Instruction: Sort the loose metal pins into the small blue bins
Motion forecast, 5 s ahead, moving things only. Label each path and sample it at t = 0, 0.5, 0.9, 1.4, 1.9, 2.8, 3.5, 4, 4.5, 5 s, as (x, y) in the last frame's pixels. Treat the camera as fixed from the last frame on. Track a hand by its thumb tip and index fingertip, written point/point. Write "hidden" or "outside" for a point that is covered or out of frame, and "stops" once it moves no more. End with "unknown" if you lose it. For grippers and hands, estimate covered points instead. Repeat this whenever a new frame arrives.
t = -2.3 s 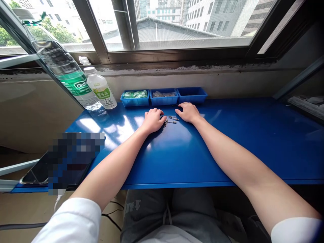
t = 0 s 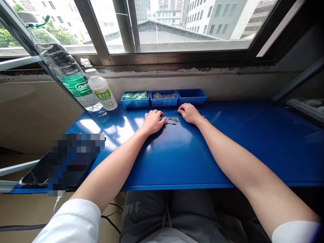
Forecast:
thin dark metal pin: (178, 111) (166, 114) (167, 115) (197, 94) hidden hidden hidden hidden hidden hidden
thin dark metal pin: (172, 124) (172, 124) (172, 124) (172, 124) (172, 124) (172, 124) hidden hidden (166, 115) (170, 107)
right hand: (179, 110)/(178, 112) (167, 116)/(167, 116) (168, 117)/(168, 118) (198, 96)/(198, 97) (203, 97)/(203, 99) (173, 120)/(171, 120) (168, 117)/(166, 118) (167, 115)/(165, 109) (168, 116)/(166, 116) (173, 109)/(172, 109)

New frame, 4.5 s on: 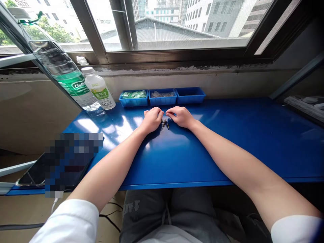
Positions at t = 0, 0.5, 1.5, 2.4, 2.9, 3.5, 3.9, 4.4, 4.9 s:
thin dark metal pin: (165, 113) (168, 106) (194, 95) hidden hidden hidden hidden hidden hidden
thin dark metal pin: (173, 119) (173, 119) (173, 119) (173, 119) hidden hidden hidden (170, 111) (165, 114)
left hand: (162, 112)/(163, 115) (163, 111)/(163, 111) (164, 114)/(164, 114) (166, 118)/(165, 117) stops
right hand: (167, 114)/(164, 115) (172, 108)/(171, 108) (195, 96)/(195, 99) (170, 116)/(170, 114) (169, 118)/(168, 119) (169, 116)/(173, 117) (169, 114)/(170, 114) (171, 109)/(169, 111) (166, 112)/(165, 115)

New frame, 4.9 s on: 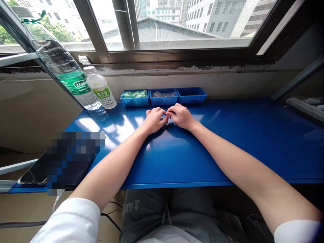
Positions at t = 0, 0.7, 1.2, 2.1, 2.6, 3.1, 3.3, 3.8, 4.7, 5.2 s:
thin dark metal pin: (167, 114) (168, 114) (194, 93) (194, 95) hidden hidden hidden hidden hidden hidden
right hand: (167, 112)/(167, 115) (169, 116)/(167, 116) (192, 97)/(192, 97) (195, 96)/(195, 99) (193, 95)/(193, 95) (169, 120)/(170, 120) (168, 124)/(169, 122) (166, 126)/(170, 122) (167, 124)/(168, 123) (167, 116)/(169, 118)

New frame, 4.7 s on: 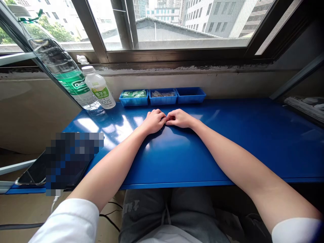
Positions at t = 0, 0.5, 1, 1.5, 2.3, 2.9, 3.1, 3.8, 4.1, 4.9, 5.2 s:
thin dark metal pin: hidden (166, 115) (166, 110) (178, 94) (192, 95) hidden hidden hidden hidden hidden hidden
left hand: (167, 118)/(166, 120) (166, 115)/(166, 118) (163, 110)/(164, 113) (165, 113)/(165, 112) (170, 124)/(173, 123) (169, 124)/(173, 123) (170, 124)/(173, 122) (162, 117)/(165, 111) (164, 119)/(167, 114) (169, 118)/(168, 118) (168, 116)/(167, 118)
right hand: (166, 124)/(167, 123) (166, 116)/(168, 118) (168, 111)/(169, 113) (180, 98)/(179, 100) (193, 96)/(193, 100) (193, 93)/(192, 92) (185, 98)/(184, 98) (166, 124)/(165, 122) (166, 122)/(166, 124) (168, 112)/(167, 111) (167, 110)/(166, 109)

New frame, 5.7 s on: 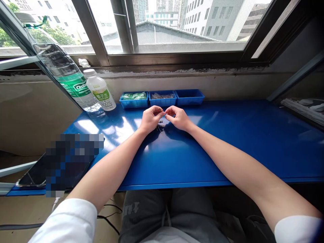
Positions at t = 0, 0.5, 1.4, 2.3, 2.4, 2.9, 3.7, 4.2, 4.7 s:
left hand: (166, 113)/(164, 112) (166, 113)/(164, 110) (164, 116)/(162, 114) (159, 112)/(162, 112) (160, 113)/(162, 112) (160, 113)/(163, 113) (160, 112)/(163, 114) (160, 116)/(164, 113) (164, 115)/(165, 115)
right hand: (165, 115)/(166, 113) (168, 109)/(169, 111) (188, 95)/(188, 99) (159, 129)/(156, 123) (159, 128)/(157, 125) (161, 127)/(158, 127) (162, 123)/(162, 125) (166, 116)/(166, 117) (167, 113)/(167, 115)

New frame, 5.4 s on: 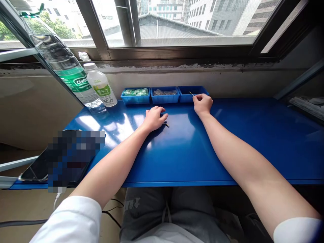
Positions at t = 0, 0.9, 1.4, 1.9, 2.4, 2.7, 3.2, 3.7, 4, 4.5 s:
thin dark metal pin: hidden hidden hidden hidden hidden (165, 112) (166, 109) (167, 108) (187, 92) hidden
left hand: (167, 114)/(166, 112) (167, 113)/(166, 112) (162, 108)/(164, 107) (167, 110)/(168, 109) (166, 109)/(167, 110) (162, 108)/(166, 111) (162, 107)/(163, 112) (163, 108)/(164, 111) (165, 113)/(164, 114) (166, 115)/(165, 116)
right hand: (195, 96)/(194, 98) (183, 98)/(183, 93) (160, 127)/(159, 121) (161, 124)/(158, 122) (164, 121)/(162, 122) (167, 113)/(166, 114) (170, 110)/(168, 111) (172, 110)/(171, 112) (189, 97)/(188, 99) (193, 95)/(192, 97)

